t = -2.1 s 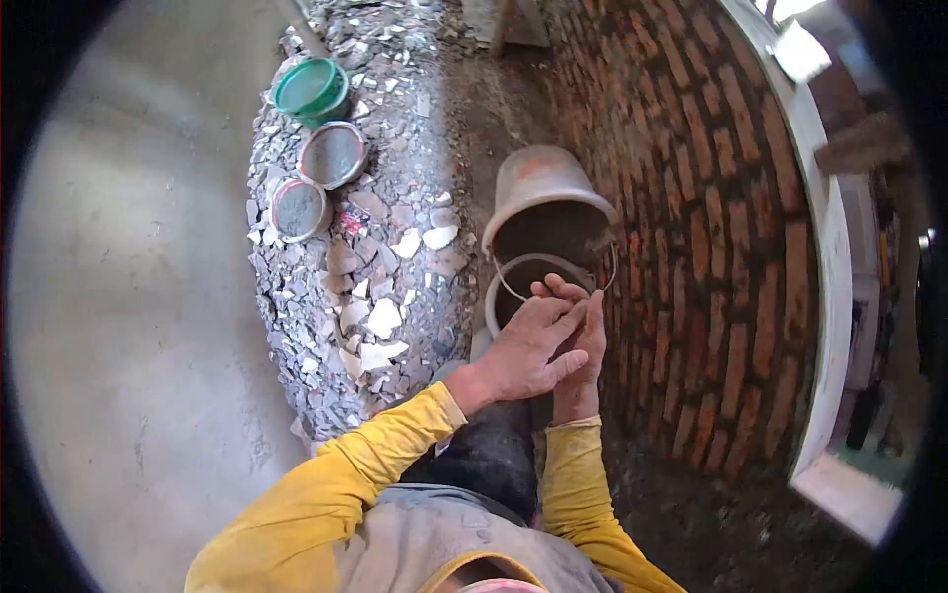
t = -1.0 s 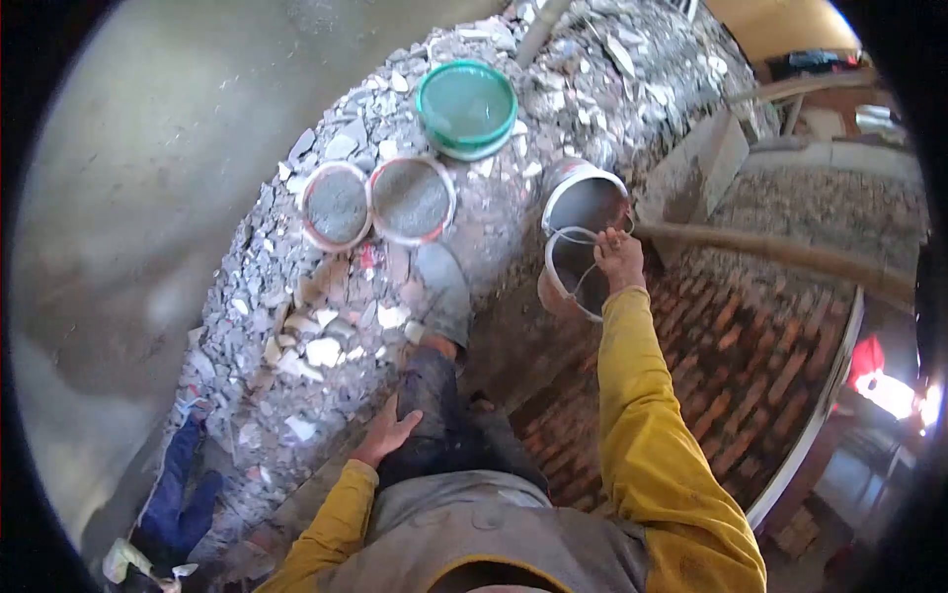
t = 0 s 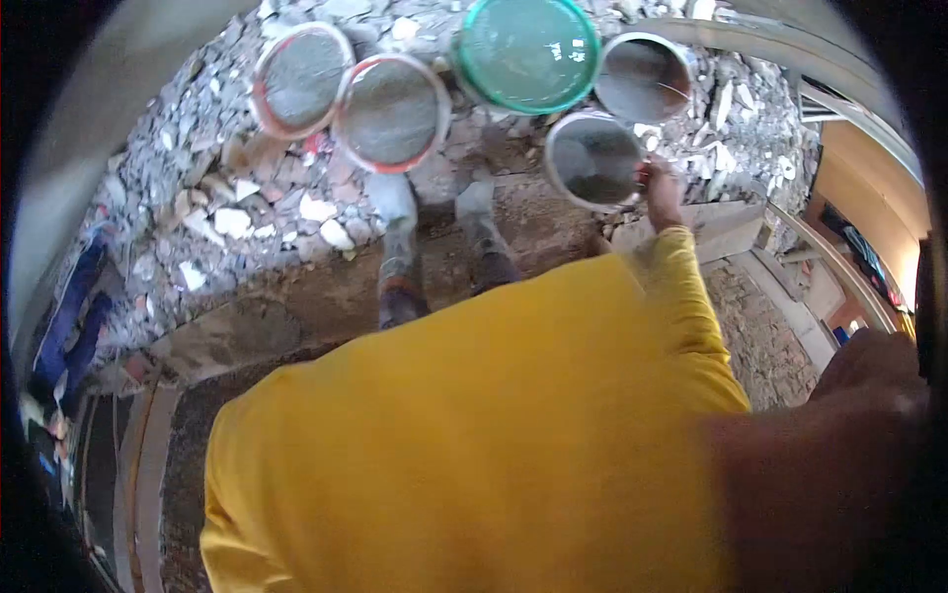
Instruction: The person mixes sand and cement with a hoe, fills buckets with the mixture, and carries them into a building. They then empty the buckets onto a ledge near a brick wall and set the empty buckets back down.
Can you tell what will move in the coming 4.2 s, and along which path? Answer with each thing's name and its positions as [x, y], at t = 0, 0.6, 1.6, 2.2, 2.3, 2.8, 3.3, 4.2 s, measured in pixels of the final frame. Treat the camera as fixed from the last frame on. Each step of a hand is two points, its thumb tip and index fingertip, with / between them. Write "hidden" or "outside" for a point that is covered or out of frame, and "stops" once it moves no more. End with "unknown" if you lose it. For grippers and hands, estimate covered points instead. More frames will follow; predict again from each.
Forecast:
empty pale cement-stained bucket: [595, 160] [644, 180] [712, 152] stops
red mortar bucket: [302, 80] [302, 80] [302, 80] [302, 80] [302, 80] [302, 80] [279, 109] [336, 403]
left hand: [756, 345]/[799, 313] [522, 241]/[530, 215] [420, 333]/[384, 305] [388, 330]/[363, 307] [392, 330]/[366, 307] [419, 325]/[391, 307] [398, 361]/[377, 342] [381, 393]/[383, 372]
right hand: [651, 158]/[645, 153] [724, 190]/[718, 184] [395, 183]/[395, 179] [401, 212]/[403, 181] [407, 210]/[404, 180] [294, 107]/[312, 81] [216, 129]/[235, 128] [293, 458]/[295, 463]

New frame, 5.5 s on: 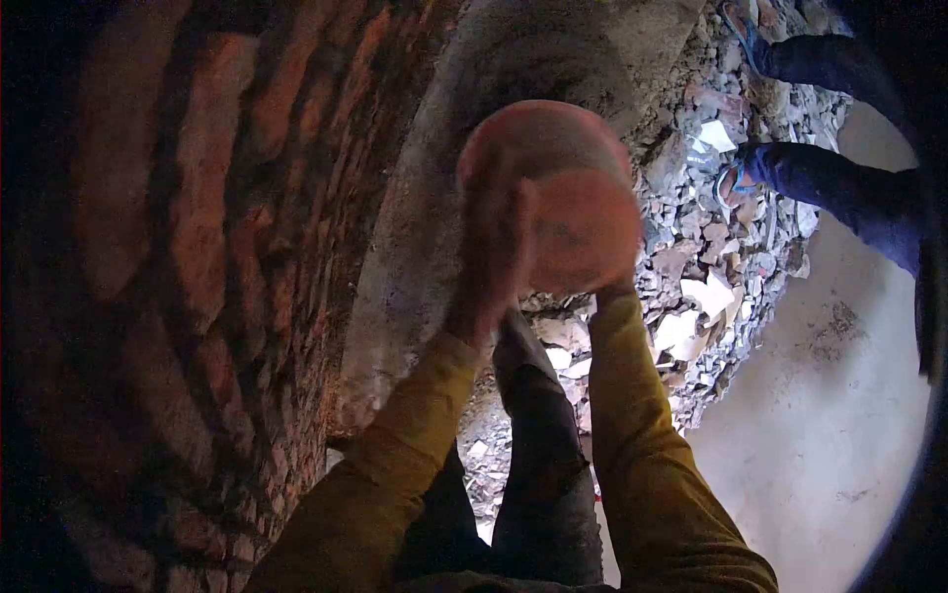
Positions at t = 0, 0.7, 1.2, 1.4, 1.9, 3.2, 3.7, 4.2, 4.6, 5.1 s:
red mortar bucket: [551, 196] [560, 411] [651, 441] [634, 437] stops
red-rimmed mortar bucket: [583, 467] [583, 467] [583, 467] [583, 467] [583, 467] [414, 449] [472, 228] [552, 374] [470, 396] [419, 327]
left hand: [527, 196]/[516, 163] [366, 434]/[370, 414] [345, 453]/[336, 437] [333, 452]/[321, 432] [366, 472]/[354, 450] [458, 415]/[489, 430] [408, 262]/[430, 251] [595, 526]/[592, 480] [427, 574]/[404, 529] [391, 517]/[381, 499]
right hand: [623, 218]/[608, 200] [601, 482]/[603, 482] [642, 458]/[641, 461] [624, 489]/[623, 489] [563, 483]/[576, 480] [590, 588]/[598, 590] [549, 245]/[558, 251] [595, 431]/[605, 407] [529, 445]/[517, 420] [491, 401]/[489, 395]

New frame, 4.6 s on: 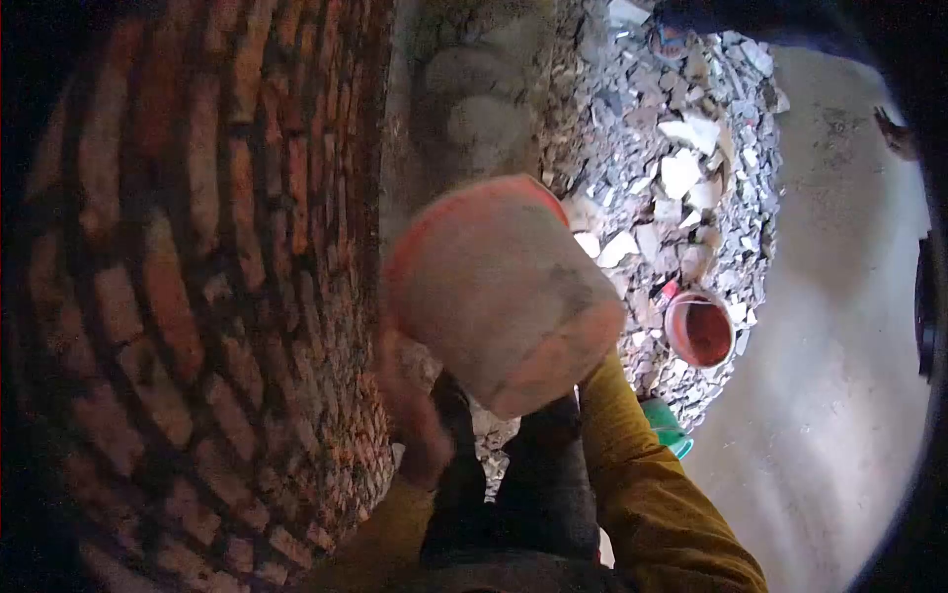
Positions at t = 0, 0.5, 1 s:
red-rimmed mortar bucket: [504, 294] [448, 267] [684, 338]
left hand: [430, 376]/[399, 317] [443, 451]/[432, 438] [504, 437]/[492, 414]
right hand: [526, 206]/[514, 206] [521, 281]/[522, 287] [715, 398]/[714, 405]

